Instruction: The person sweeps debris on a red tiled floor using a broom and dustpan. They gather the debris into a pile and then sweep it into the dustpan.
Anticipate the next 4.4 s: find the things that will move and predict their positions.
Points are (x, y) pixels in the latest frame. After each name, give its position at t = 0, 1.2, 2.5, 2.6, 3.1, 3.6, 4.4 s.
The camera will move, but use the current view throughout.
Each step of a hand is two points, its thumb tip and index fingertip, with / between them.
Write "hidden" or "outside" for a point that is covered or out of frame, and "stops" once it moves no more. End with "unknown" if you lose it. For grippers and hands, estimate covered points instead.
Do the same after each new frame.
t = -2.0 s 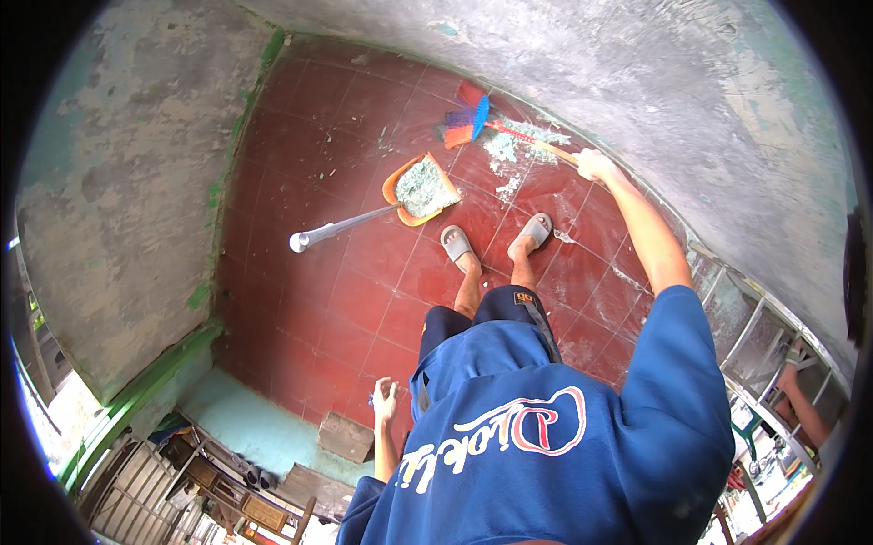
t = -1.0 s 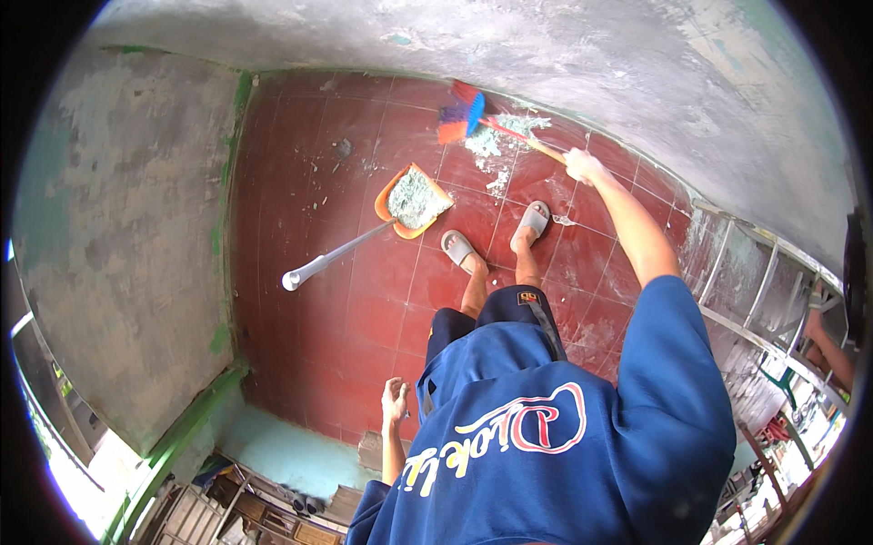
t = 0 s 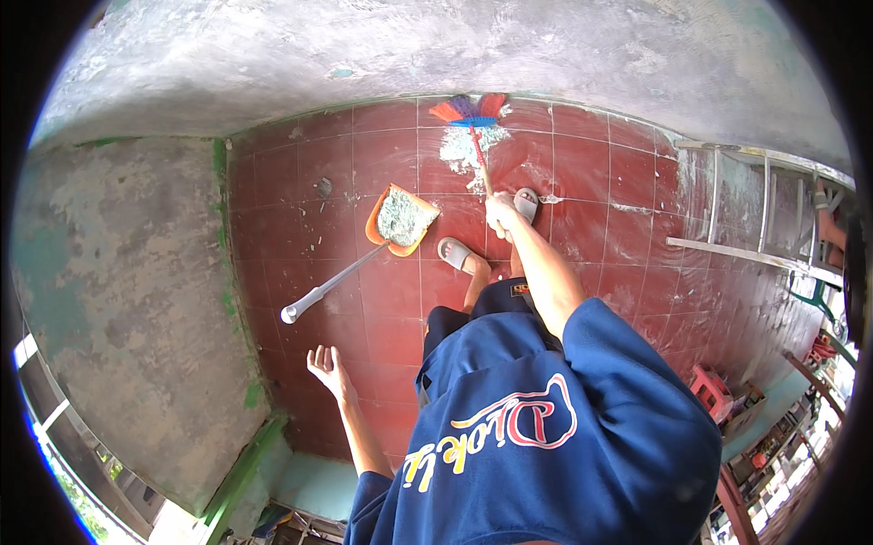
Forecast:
broom with multicolored bristles: (477, 146) (526, 123) (460, 130) (459, 133) (475, 152) (497, 153) (482, 144)
orange dustpan with long gray handle: (397, 225) (394, 204) (396, 171) (394, 172) (392, 171) (397, 171) (401, 167)
pile of pale green paint debris: (469, 149) (479, 129) (454, 133) (454, 135) (449, 136) (465, 138) (454, 146)
left hand: (335, 351)/(312, 350) (280, 226)/(272, 231) (295, 164)/(287, 160) (293, 166)/(285, 163) (294, 166)/(285, 163) (297, 162)/(287, 161) (338, 123)/(333, 122)
right hand: (486, 203)/(490, 208) (490, 154)/(488, 167) (428, 181)/(433, 191) (426, 193)/(433, 198) (479, 237)/(483, 234) (486, 209)/(489, 213) (479, 211)/(485, 211)

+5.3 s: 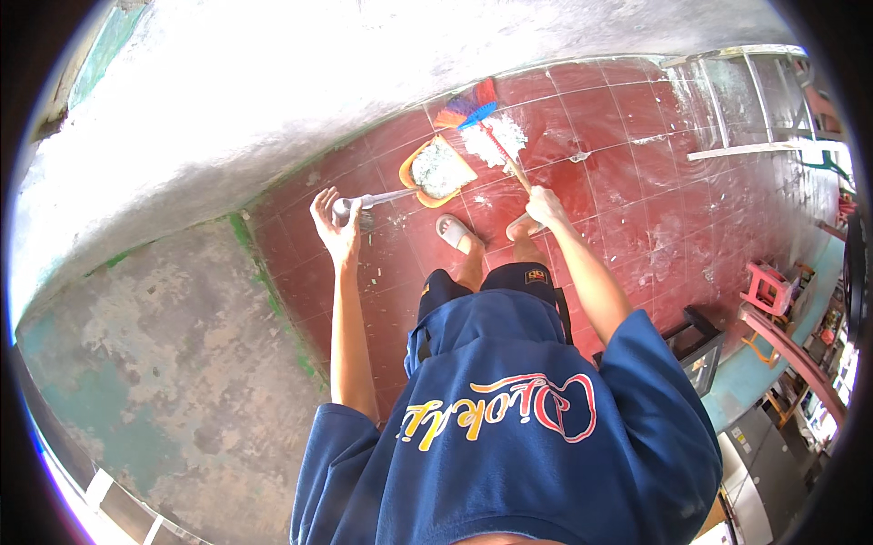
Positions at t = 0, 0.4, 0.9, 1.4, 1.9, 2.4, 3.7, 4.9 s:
broom with multicolored bristles: (494, 138) (532, 158) (573, 148) (594, 176) (609, 163) (662, 161) (687, 121) (591, 96)
left hand: (359, 201)/(329, 190) (352, 219)/(308, 215) (504, 225)/(484, 209) (501, 313)/(483, 310) (509, 302)/(497, 296) (511, 325)/(501, 324) (574, 307)/(561, 305) (586, 322)/(575, 321)
right hand: (531, 200)/(534, 199) (588, 226)/(592, 229) (651, 241)/(649, 228) (644, 243)/(636, 241) (669, 248)/(664, 238) (707, 225)/(703, 216) (719, 188)/(718, 182) (658, 158)/(655, 153)

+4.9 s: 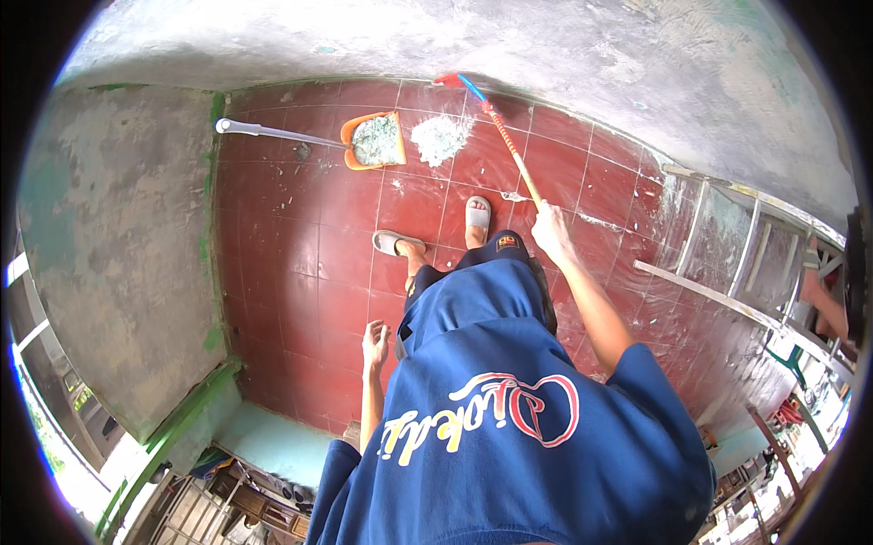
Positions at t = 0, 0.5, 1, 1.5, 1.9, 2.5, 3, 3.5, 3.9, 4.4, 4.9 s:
broom with multicolored bristles: (496, 121) (461, 122) (442, 104) (438, 114) (426, 93) (437, 118) (507, 158) (494, 188) (485, 174) (483, 168) (530, 183)
left hand: (386, 325)/(381, 319) (395, 331)/(390, 326) (399, 350)/(394, 345) (406, 355)/(402, 349) (399, 359)/(395, 354) (412, 358)/(407, 352) (398, 337)/(393, 330) (393, 344)/(388, 339) (395, 343)/(390, 337) (392, 335)/(387, 329) (382, 309)/(376, 302)
right hand: (541, 214)/(543, 209) (520, 200)/(523, 196) (512, 163)/(511, 158) (526, 173)/(528, 177) (498, 151)/(500, 150) (523, 181)/(524, 175) (568, 250)/(563, 252) (531, 258)/(525, 258) (519, 239)/(513, 241) (536, 251)/(531, 248) (564, 251)/(562, 253)

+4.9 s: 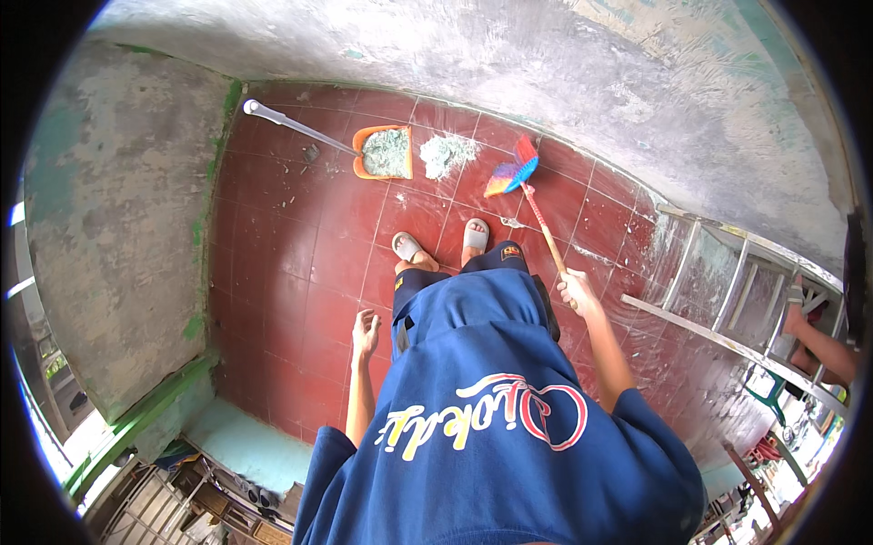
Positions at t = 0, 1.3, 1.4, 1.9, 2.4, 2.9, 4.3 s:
broom with multicolored bristles: (535, 207) (524, 194) (533, 199) (516, 180) (497, 181) (505, 163) (502, 163)
left hand: (377, 316)/(372, 310) (378, 323)/(371, 317) (382, 317)/(375, 311) (356, 297)/(350, 291) (392, 189)/(392, 185) (535, 218)/(528, 228) (278, 114)/(249, 112)
right hand: (562, 274)/(559, 276) (573, 259)/(567, 257) (583, 266)/(581, 266) (570, 239)/(568, 244) (540, 254)/(540, 254) (549, 254)/(554, 251) (578, 236)/(576, 233)

